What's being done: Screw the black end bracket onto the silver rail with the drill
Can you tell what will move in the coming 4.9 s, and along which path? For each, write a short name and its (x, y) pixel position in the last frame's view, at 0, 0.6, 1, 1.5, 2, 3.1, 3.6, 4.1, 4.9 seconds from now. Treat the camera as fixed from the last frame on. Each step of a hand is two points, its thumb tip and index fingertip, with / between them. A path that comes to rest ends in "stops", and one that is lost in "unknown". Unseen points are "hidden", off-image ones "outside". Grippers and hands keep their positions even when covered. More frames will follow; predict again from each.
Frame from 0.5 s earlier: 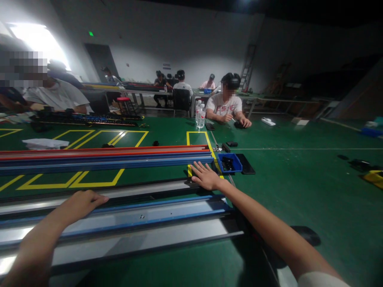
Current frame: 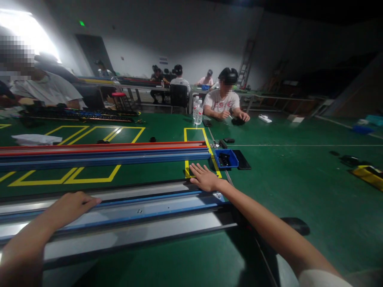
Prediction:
blue metal rail: (108, 159) (108, 159) (108, 159) (107, 160) (106, 163) (110, 170) (111, 171) (112, 174) (111, 179)
left hand: (100, 199)/(95, 206) (111, 182)/(109, 186) (127, 165)/(125, 158) (125, 166)/(124, 156) (124, 167)/(122, 160) (124, 165)/(117, 173) (123, 166)/(119, 171) (124, 168)/(114, 178) (124, 172)/(112, 181)
right hand: (190, 179)/(189, 167) (191, 172)/(192, 166) (193, 163)/(195, 152) (194, 165)/(196, 152) (195, 159)/(196, 155) (196, 165)/(197, 160) (196, 163)/(197, 161) stops

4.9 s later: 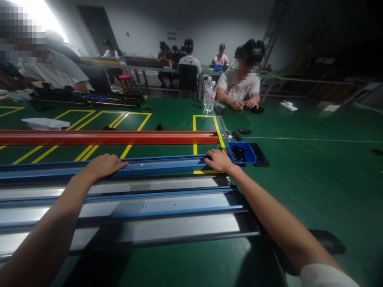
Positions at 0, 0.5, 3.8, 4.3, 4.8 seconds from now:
black-edged silver rail: (127, 233) (127, 233) (98, 191) (117, 162) (127, 149)
right hand: (205, 159)/(207, 156) (205, 158)/(207, 156) (241, 185)/(243, 186) (231, 163)/(234, 165) (223, 151)/(228, 150)

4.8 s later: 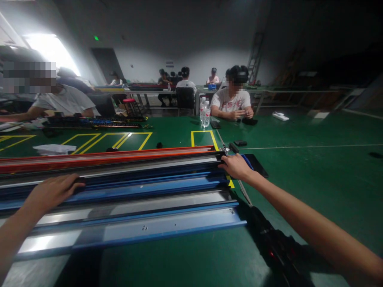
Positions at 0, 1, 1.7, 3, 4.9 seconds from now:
blue metal rail: (117, 191) (117, 191) (115, 191) (112, 190) outside
black-edged silver rail: (129, 170) (129, 167) (119, 167) stops
left hand: (78, 182)/(79, 182) (97, 173)/(95, 171) (138, 186)/(139, 180) (134, 181)/(134, 184) (76, 270)/(90, 260)

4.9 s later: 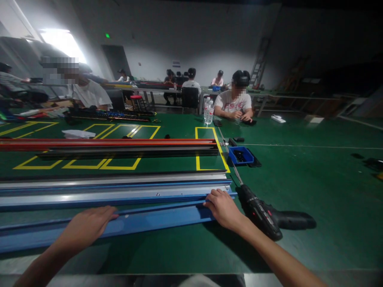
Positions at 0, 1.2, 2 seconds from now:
black-edged silver rail: (132, 178) (122, 179) (125, 177)
left hand: (109, 217)/(116, 215) (155, 177)/(149, 179) (152, 174)/(149, 176)
right hand: (206, 202)/(207, 204) (207, 178)/(209, 178) (209, 173)/(209, 173)

